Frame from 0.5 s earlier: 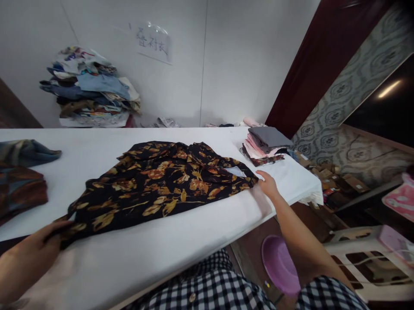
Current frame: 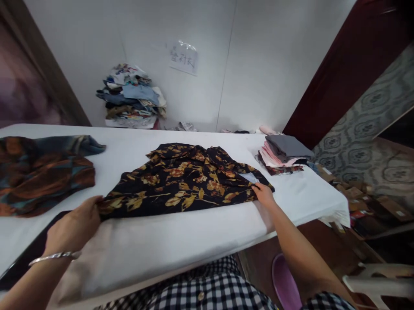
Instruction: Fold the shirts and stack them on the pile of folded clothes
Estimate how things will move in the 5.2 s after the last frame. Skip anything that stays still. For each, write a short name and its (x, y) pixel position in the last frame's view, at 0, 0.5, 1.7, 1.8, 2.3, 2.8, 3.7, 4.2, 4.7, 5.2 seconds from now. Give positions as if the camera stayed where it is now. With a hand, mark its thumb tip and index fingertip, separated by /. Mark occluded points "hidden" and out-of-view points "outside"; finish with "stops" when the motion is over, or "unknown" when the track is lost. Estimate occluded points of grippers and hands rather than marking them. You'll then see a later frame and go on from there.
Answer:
black floral shirt: (191, 183) (188, 182) (195, 185) (197, 185) (191, 183) (195, 186) (206, 181) (193, 181) (188, 182) (185, 183)

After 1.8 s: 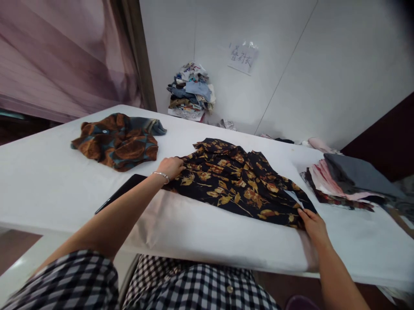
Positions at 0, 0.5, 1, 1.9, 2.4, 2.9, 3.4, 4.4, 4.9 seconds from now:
black floral shirt: (233, 183) (229, 180) (231, 184) (244, 183) (232, 179) (227, 178) (224, 178) (217, 174) (216, 174)
left hand: (184, 164)/(181, 167) (196, 180)/(196, 175) (242, 164)/(249, 160) (252, 112)/(258, 109) (200, 166)/(205, 169) (194, 146)/(193, 143) (178, 158)/(182, 156) unknown
right hand: (298, 210)/(298, 211) (292, 208)/(290, 206) (293, 209)/(291, 208) (294, 207)/(293, 212) (297, 208)/(294, 206) (299, 207)/(295, 205) (301, 208)/(297, 205) (318, 215)/(315, 209) (299, 192)/(301, 191)

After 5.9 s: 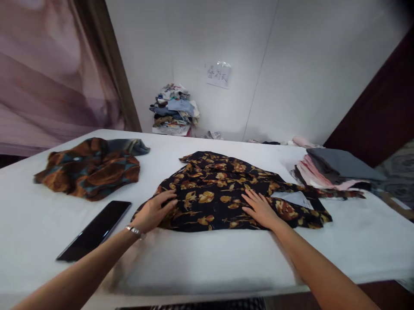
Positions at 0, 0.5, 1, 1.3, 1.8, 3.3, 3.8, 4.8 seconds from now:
black floral shirt: (221, 195) (221, 194) (220, 194) (217, 196) (217, 201) (232, 200) (225, 190) (214, 206)
left hand: (175, 201)/(177, 196) (171, 179)/(170, 180) (192, 183)/(189, 175) (191, 183)/(189, 175) (192, 184)/(189, 176) (203, 162)/(208, 153) (200, 149)/(201, 150) (230, 204)/(231, 193)
right hand: (243, 207)/(241, 194) (243, 208)/(242, 195) (243, 209)/(241, 196) (244, 175)/(240, 174) (215, 157)/(218, 153) (296, 113)/(286, 117) (305, 115)/(294, 119) (264, 161)/(259, 165)

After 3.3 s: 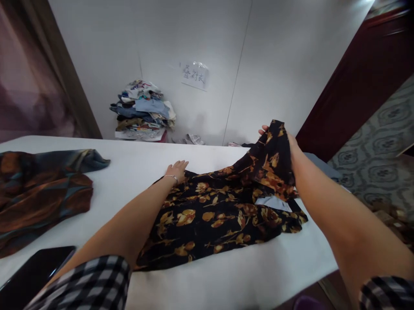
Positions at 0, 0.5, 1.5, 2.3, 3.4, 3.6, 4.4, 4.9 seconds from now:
black floral shirt: (217, 215) (208, 206) (197, 235) (202, 222) (204, 227) (201, 226) (204, 220) (204, 221)
left hand: (182, 174)/(188, 163) (178, 160)/(179, 160) (216, 229)/(216, 213) (210, 235)/(208, 238) (178, 259)/(170, 251) (160, 303)/(159, 295) (167, 208)/(164, 206) (166, 209)/(159, 212)
right hand: (275, 123)/(266, 127) (283, 125)/(273, 129) (250, 177)/(245, 179) (242, 187)/(235, 181) (263, 200)/(251, 193) (260, 204)/(249, 198) (251, 189)/(245, 187) (240, 191)/(237, 186)

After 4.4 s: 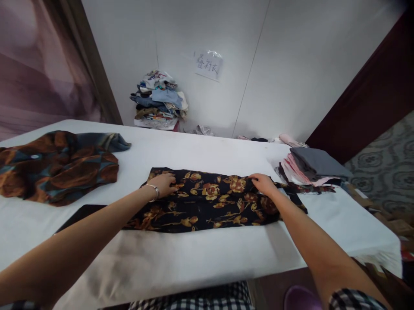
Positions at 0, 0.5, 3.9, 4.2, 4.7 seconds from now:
left hand: (176, 187)/(174, 186) (175, 187)/(169, 190) (172, 189)/(175, 183) (170, 188)/(174, 182) (166, 184)/(162, 179)
right hand: (253, 179)/(248, 177) (242, 180)/(240, 175) (246, 185)/(243, 178) (242, 192)/(240, 185) (232, 188)/(230, 178)

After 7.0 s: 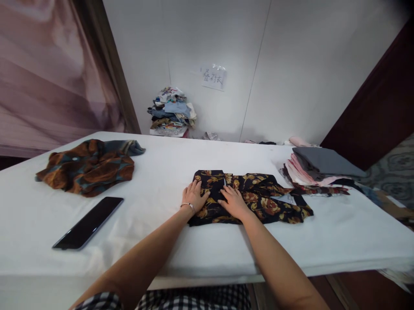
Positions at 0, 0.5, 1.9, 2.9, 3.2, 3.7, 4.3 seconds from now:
black floral shirt: (243, 198) (239, 199) (222, 200) stops
left hand: (208, 192)/(201, 182) (200, 187)/(190, 179) (215, 175)/(212, 165) (204, 190)/(201, 180) (205, 191)/(201, 180) stops
right hand: (219, 200)/(219, 190) (219, 200)/(219, 190) (222, 183)/(213, 182) (226, 198)/(229, 184) (228, 202)/(227, 190) (255, 185)/(249, 181) (248, 181)/(244, 180)

